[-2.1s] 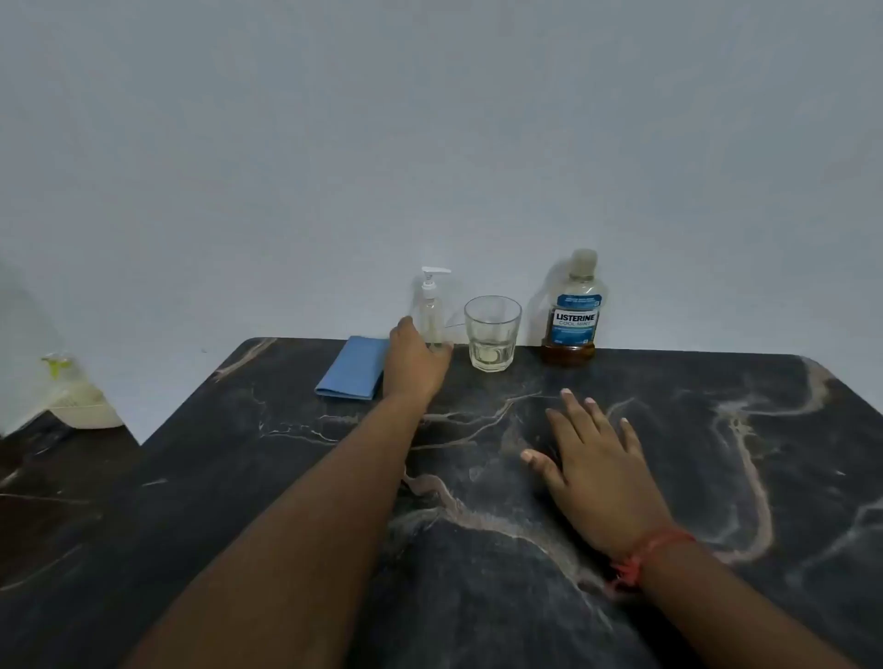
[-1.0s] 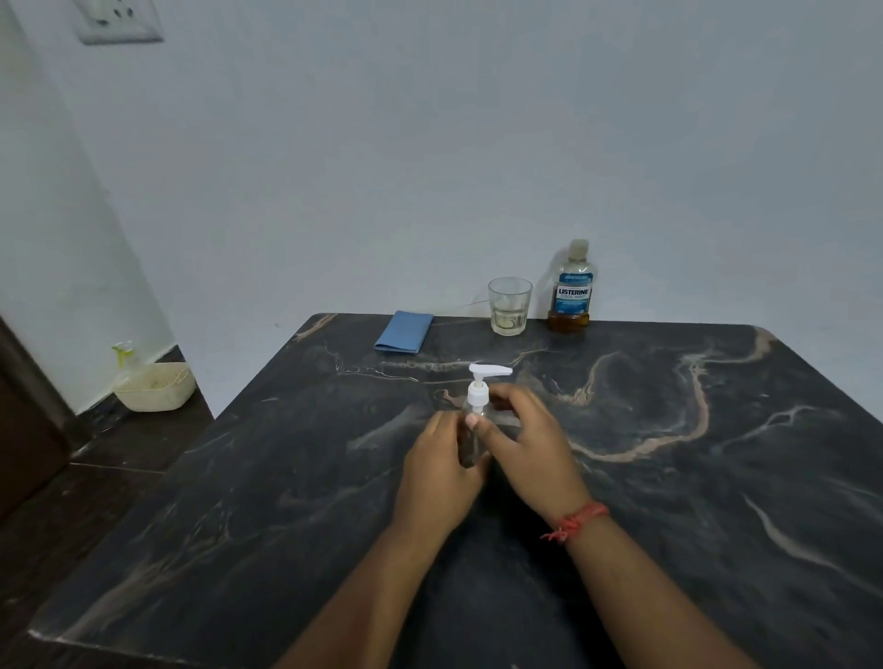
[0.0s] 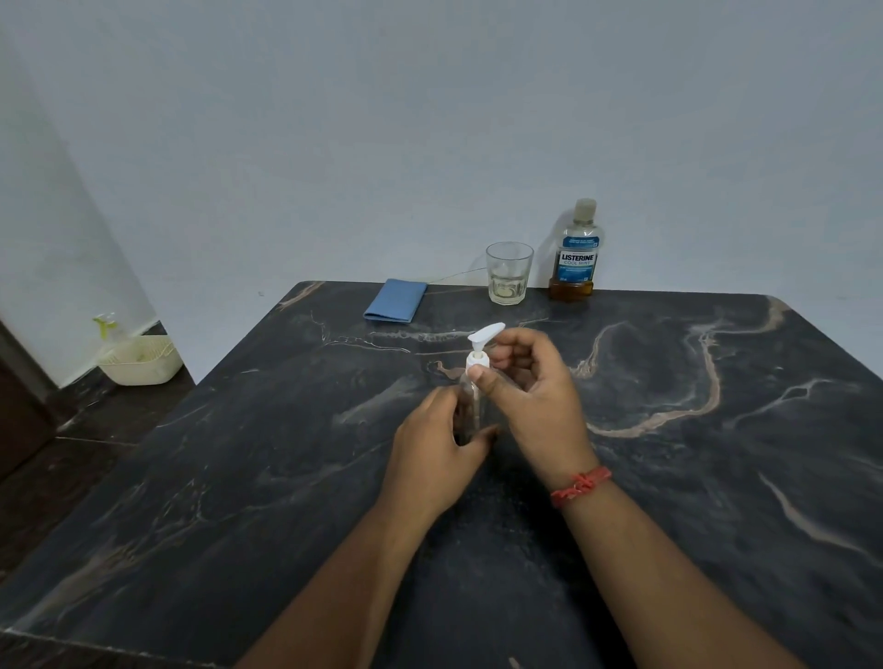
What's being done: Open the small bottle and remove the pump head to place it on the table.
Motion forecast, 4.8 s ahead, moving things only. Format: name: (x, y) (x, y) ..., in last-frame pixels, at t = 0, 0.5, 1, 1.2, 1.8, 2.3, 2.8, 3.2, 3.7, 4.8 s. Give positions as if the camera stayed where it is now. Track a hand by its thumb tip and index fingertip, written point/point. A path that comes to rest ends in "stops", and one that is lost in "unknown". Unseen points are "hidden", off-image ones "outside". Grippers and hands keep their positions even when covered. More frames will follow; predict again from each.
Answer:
small clear bottle: (472, 406) (471, 406) (471, 406) (471, 406) (472, 405) (477, 405) (453, 390) (373, 341) (372, 311) (367, 310)
white pump head with tube: (477, 359) (478, 361) (478, 361) (478, 361) (478, 359) (555, 305) (553, 343) (461, 381) (420, 334) (416, 336)
left hand: (498, 432)/(472, 419) (495, 429)/(474, 415) (498, 430)/(473, 417) (500, 430)/(472, 421) (498, 430)/(474, 418) (499, 428)/(476, 413) (477, 412)/(457, 394) (394, 359)/(373, 347) (389, 333)/(368, 321) (375, 321)/(356, 316)
right hand: (471, 369)/(493, 335) (469, 375)/(488, 328) (477, 367)/(477, 351) (486, 371)/(480, 328) (473, 370)/(478, 341) (549, 309)/(553, 288) (544, 337)/(546, 356) (448, 378)/(472, 395) (411, 324)/(434, 331) (407, 329)/(432, 341)

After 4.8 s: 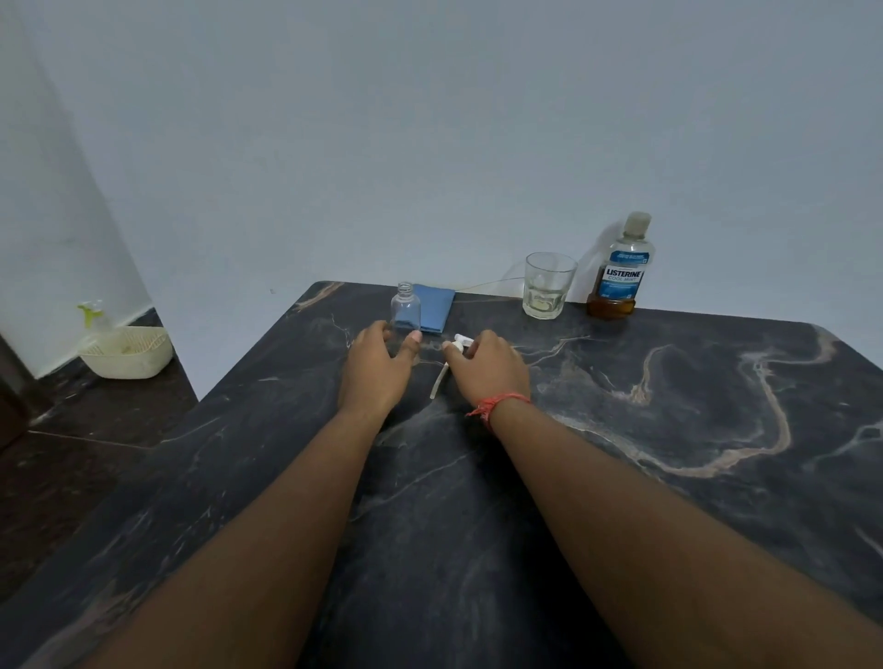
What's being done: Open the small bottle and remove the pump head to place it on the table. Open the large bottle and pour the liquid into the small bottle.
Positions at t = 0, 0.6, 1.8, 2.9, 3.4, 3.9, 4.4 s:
Listerine bottle: (622, 273) (622, 273) (625, 272) (720, 461) (707, 467) stops
white bottle cap: (636, 223) (636, 223) (638, 221) (765, 385) (804, 399) (801, 402) (811, 399)
left hand: (414, 328)/(389, 322) (521, 403)/(492, 347) (584, 366)/(552, 329) (716, 476)/(690, 428) (691, 471)/(679, 430) stops
right hand: (449, 340)/(472, 354) (579, 388)/(603, 359) (595, 290)/(637, 284) (664, 502)/(726, 476) (771, 380)/(764, 353) (782, 386)/(734, 360) (795, 385)/(758, 339)

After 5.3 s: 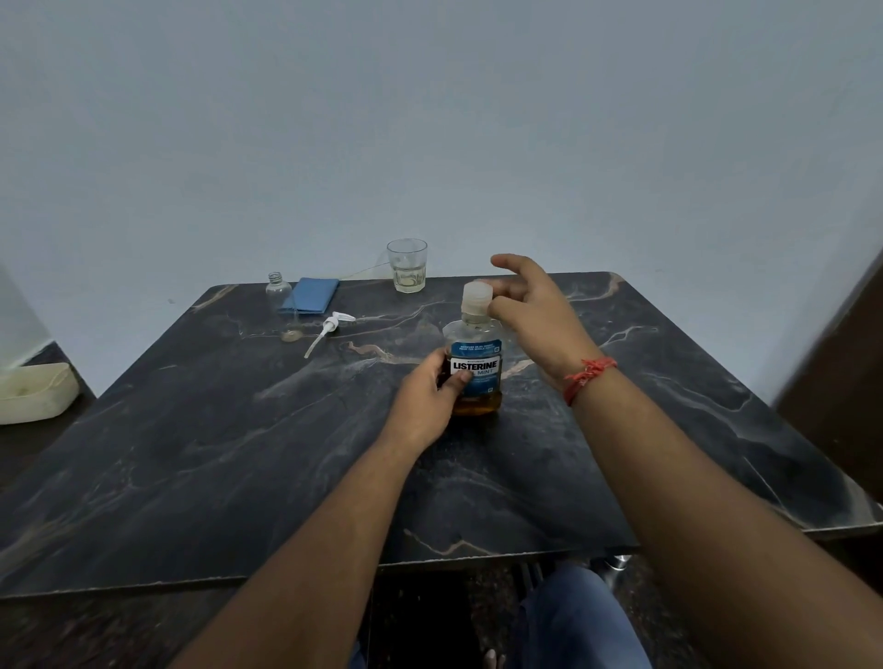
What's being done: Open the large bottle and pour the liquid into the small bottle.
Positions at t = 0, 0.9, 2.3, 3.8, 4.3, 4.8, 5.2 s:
small clear bottle: (281, 305) (281, 305) (281, 305) (272, 315) (304, 376) (410, 353) (411, 352)
Listerine bottle: (475, 366) (488, 356) (524, 340) stops
white bottle cap: (477, 298) (571, 363) (577, 374) stops
left hand: (465, 370)/(463, 346) (478, 365)/(478, 341) (451, 366)/(438, 338) (290, 333)/(274, 322) (322, 398)/(305, 380) (425, 377)/(410, 355) (425, 379)/(410, 353)
right hand: (484, 302)/(491, 260) (573, 362)/(572, 353) (583, 364)/(600, 341) (436, 399)/(443, 374) (460, 382)/(466, 374) (547, 358)/(553, 341) (517, 352)/(532, 320)

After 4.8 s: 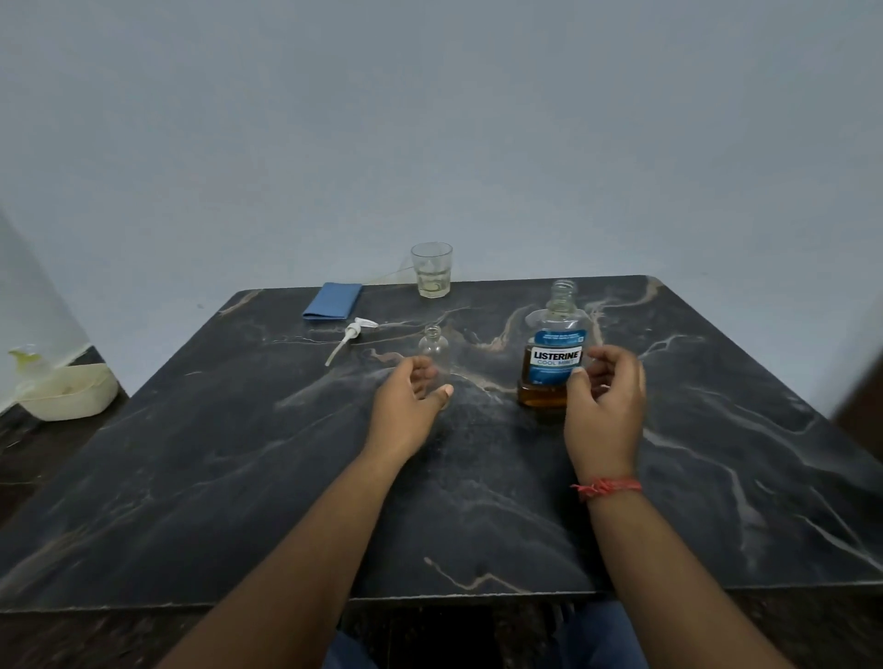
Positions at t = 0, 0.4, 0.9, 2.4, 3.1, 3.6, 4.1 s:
Listerine bottle: (555, 353) (555, 353) (542, 359) (519, 332) (506, 324) stops
right hand: (583, 372)/(590, 353) (549, 364)/(565, 329) (543, 372)/(551, 338) (532, 345)/(515, 297) (522, 329)/(498, 282) (522, 327)/(492, 281) (522, 324)/(491, 277)

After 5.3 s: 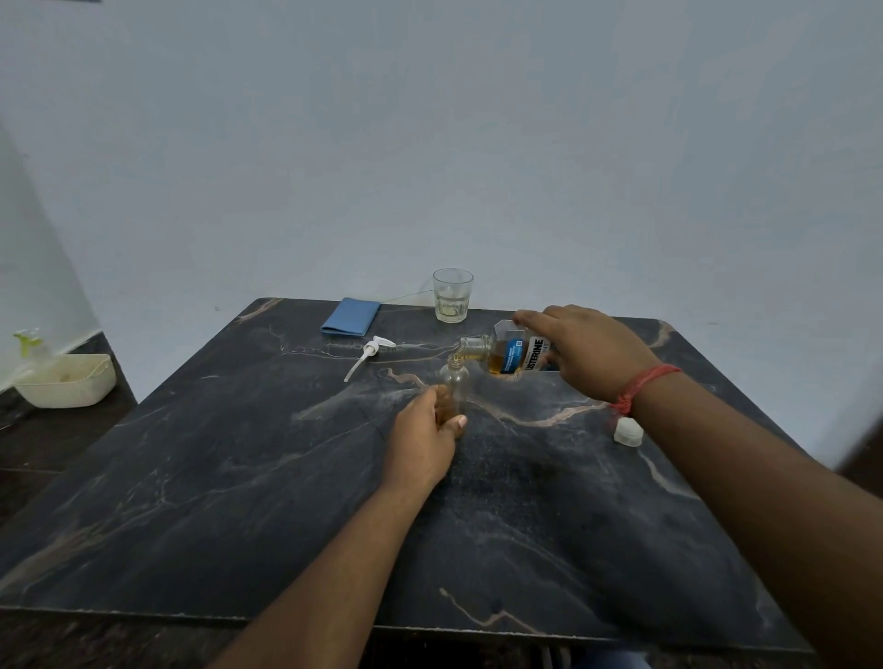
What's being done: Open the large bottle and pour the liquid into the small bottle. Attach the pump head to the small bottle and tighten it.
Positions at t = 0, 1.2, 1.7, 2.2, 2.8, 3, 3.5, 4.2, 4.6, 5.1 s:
small clear bottle: (453, 393) (453, 392) (452, 391) (451, 392) (451, 393) (451, 393) (446, 393) (302, 398) stops
Listerine bottle: (526, 350) (525, 348) (523, 361) (539, 380) (534, 388) stops
left hand: (460, 416)/(452, 390) (460, 416)/(453, 393) (460, 416)/(450, 391) (460, 418)/(455, 394) (459, 417)/(449, 378) (458, 416)/(448, 375) (454, 418)/(449, 390) (309, 422)/(291, 388) (307, 417)/(282, 380) (309, 420)/(288, 381)
right hand: (544, 354)/(515, 307) (547, 349)/(515, 303) (541, 372)/(520, 323) (538, 388)/(546, 365) (534, 399)/(538, 372) (534, 399)/(540, 371) (551, 388)/(568, 373) (377, 373)/(390, 367) (353, 340)/(366, 337) (369, 350)/(369, 342)

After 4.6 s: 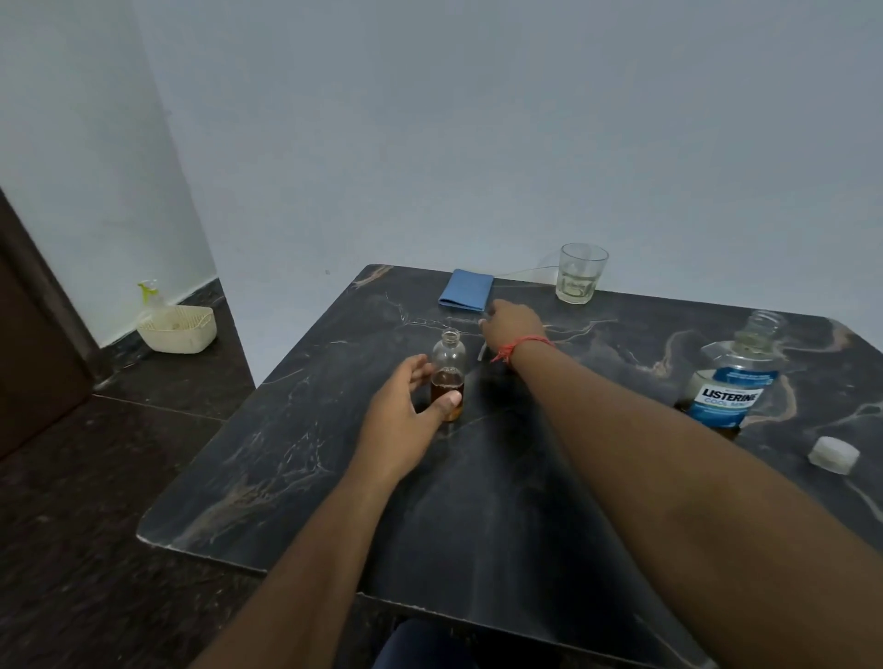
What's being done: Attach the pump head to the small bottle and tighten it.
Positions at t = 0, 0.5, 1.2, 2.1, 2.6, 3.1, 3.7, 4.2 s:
small clear bottle: (447, 375) (448, 374) (490, 381) (529, 387) stops
white pump head with tube: (490, 319) (500, 325) (600, 265) (560, 310) (541, 345) stops
left hand: (453, 396)/(424, 353) (455, 399)/(429, 354) (502, 411)/(488, 379) (543, 418)/(530, 384) (544, 419)/(536, 391) (542, 418)/(534, 389) (543, 419)/(533, 390) (543, 417)/(539, 394)
right hand: (483, 316)/(493, 313) (505, 328)/(505, 320) (596, 266)/(607, 246) (558, 312)/(560, 297) (541, 352)/(540, 330) (524, 350)/(549, 337) (522, 353)/(547, 335) (532, 347)/(547, 330)

